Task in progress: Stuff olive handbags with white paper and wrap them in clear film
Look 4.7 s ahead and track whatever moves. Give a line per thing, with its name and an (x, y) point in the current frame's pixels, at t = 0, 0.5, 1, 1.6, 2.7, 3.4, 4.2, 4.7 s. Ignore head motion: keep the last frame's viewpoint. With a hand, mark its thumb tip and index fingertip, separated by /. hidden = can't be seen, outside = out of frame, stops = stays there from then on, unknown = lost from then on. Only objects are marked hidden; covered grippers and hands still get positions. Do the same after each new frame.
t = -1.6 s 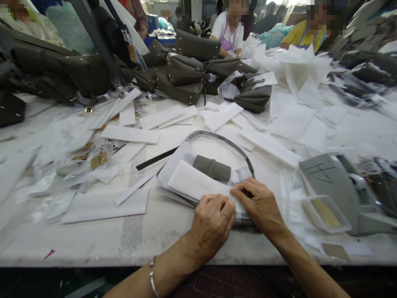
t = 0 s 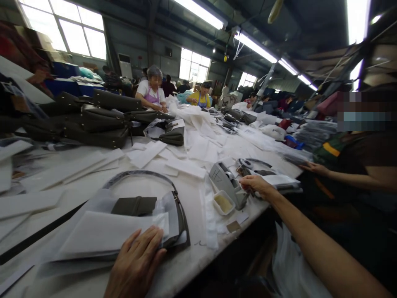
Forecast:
olive handbag with white padding and film: (124, 225) (127, 224) (128, 227) (129, 226) (130, 226) (142, 220) (151, 218) (150, 220)
translucent film strip: (160, 225) (160, 226) (157, 230) (157, 229) (157, 230) (171, 211) (178, 211) (178, 211)
small piece of clear tape: (241, 183) (253, 196) (243, 198) (156, 219) hidden hidden hidden hidden
left hand: (159, 248)/(165, 234) (159, 248)/(165, 234) (164, 250)/(165, 236) (165, 254)/(164, 237) (164, 253)/(164, 239) (116, 252)/(119, 231) (131, 258)/(132, 246) (114, 270)/(125, 261)
right hand: (239, 182)/(242, 187) (254, 196)/(256, 200) (243, 194)/(247, 199) (162, 219)/(158, 219) (154, 203)/(154, 197) (177, 224)/(166, 214) (148, 248)/(139, 236) (143, 254)/(135, 236)

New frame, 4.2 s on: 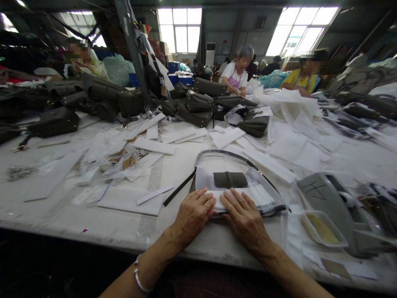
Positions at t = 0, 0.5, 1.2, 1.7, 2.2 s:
left hand: (215, 209)/(217, 202) (208, 209)/(214, 208) (217, 180)/(211, 175) (216, 179)/(217, 172) (207, 209)/(217, 200)

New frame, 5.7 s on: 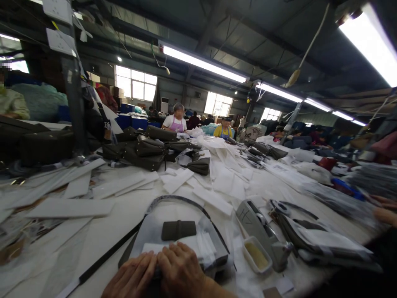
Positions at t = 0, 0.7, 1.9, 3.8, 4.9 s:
olive handbag with white padding and film: (179, 243) (177, 244) (174, 242) hidden (169, 249)
translucent film strip: hidden (246, 267) (236, 252) outside (154, 250)
right hand: (161, 264)/(159, 260) (262, 260)/(253, 254) (238, 274)/(245, 284) (119, 262)/(136, 250) (164, 206)/(165, 199)

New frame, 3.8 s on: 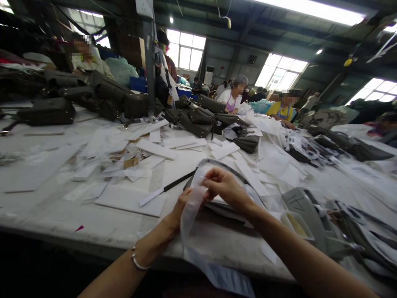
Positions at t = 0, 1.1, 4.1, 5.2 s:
olive handbag with white padding and film: hidden (222, 194) (228, 183) (230, 195)
translucent film strip: (189, 222) (207, 191) (204, 193) (215, 198)
right hand: (200, 183)/(206, 183) (213, 165)/(213, 161) unknown

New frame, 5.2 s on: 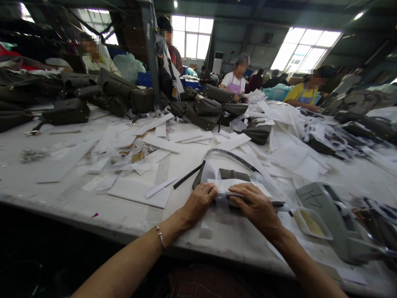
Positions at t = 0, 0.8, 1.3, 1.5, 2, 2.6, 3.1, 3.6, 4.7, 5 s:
translucent film strip: (220, 192) (214, 185) (218, 191) (214, 188) (214, 190) (216, 196) (217, 195) (214, 196) (216, 202) (216, 207)
left hand: (213, 194)/(219, 190) (211, 195)/(220, 189) (212, 196)/(220, 194) (213, 197)/(222, 193) (213, 198)/(224, 192) (211, 196)/(223, 192) (211, 196)/(220, 187) (213, 195)/(220, 185) (219, 197)/(223, 197) (220, 197)/(224, 197)
right hand: (233, 197)/(229, 192) (222, 201)/(217, 189) (218, 213)/(216, 213) (204, 238)/(202, 219) (208, 223)/(205, 224) (209, 240)/(209, 244) (219, 188)/(219, 191) (216, 196)/(218, 191) (215, 257)/(208, 234) (208, 249)/(206, 239)

